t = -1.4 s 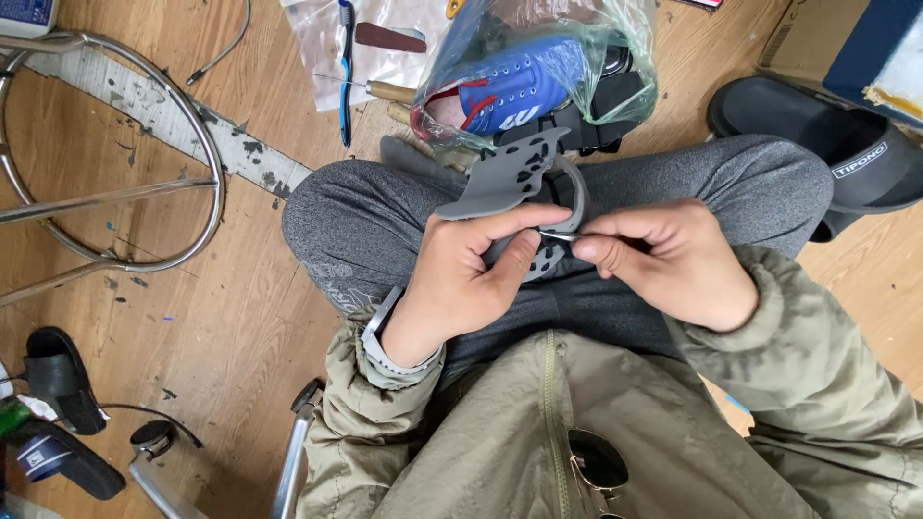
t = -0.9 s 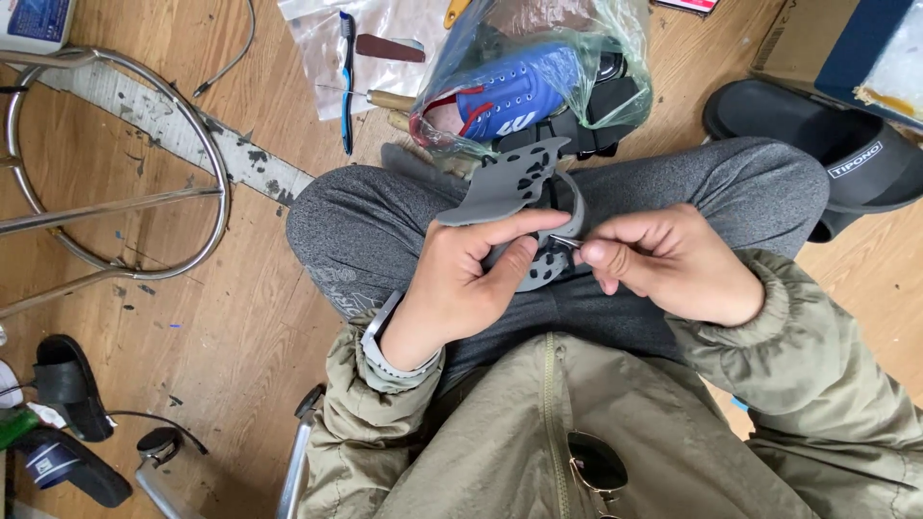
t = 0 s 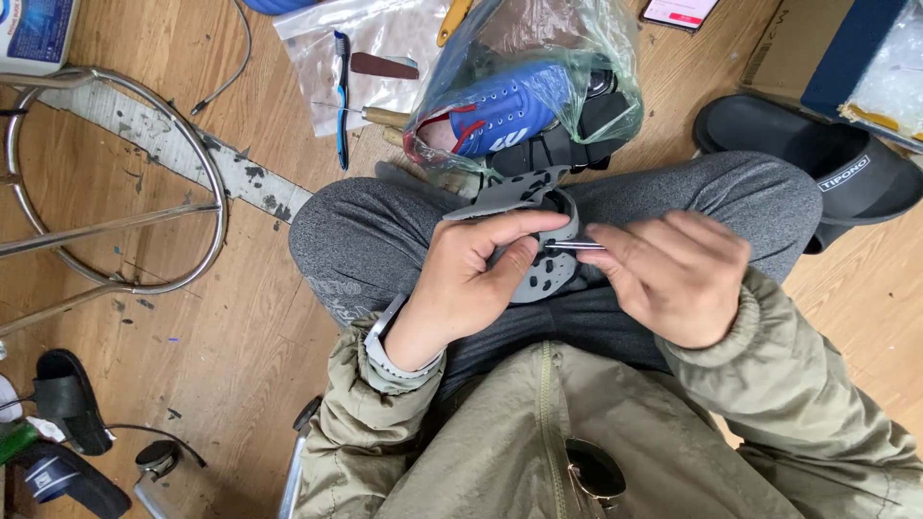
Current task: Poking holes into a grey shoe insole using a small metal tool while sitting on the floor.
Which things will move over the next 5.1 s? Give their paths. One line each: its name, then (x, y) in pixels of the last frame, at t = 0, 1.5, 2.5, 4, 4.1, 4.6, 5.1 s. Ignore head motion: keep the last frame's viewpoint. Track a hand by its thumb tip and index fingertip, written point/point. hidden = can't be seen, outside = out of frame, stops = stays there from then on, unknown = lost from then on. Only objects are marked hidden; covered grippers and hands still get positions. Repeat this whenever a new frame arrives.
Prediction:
small metal tool: (580, 245) (594, 243) (575, 251) (578, 246) (569, 255) (575, 247) (591, 218)
left hand: (527, 235)/(566, 214) (514, 247)/(547, 216) (529, 246)/(565, 230) (518, 252)/(553, 225) (518, 254)/(554, 228) (516, 251)/(552, 225) (507, 209)/(541, 185)
right hand: (594, 245)/(593, 231) (606, 240)/(610, 220) (598, 247)/(591, 250) (585, 244)/(596, 232) (592, 267)/(581, 267) (586, 259)/(589, 250) (593, 200)/(603, 192)

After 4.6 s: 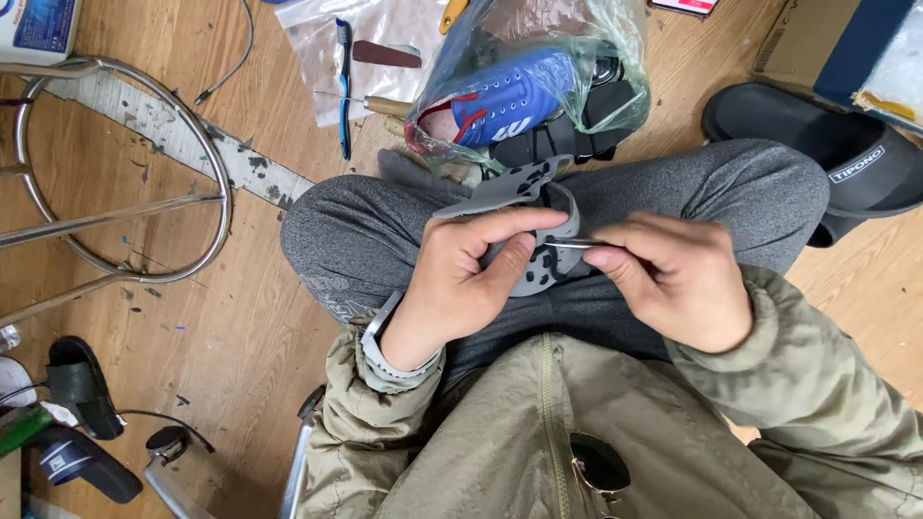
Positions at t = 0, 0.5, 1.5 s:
grey perforated shoe insole: (522, 208) (524, 200) (426, 62)
small metal tool: (580, 242) (597, 211) outside
left hand: (518, 246)/(555, 220) (509, 203)/(544, 178) (400, 64)/(404, 25)
right hand: (591, 255)/(595, 245) (599, 193)/(610, 183) outside

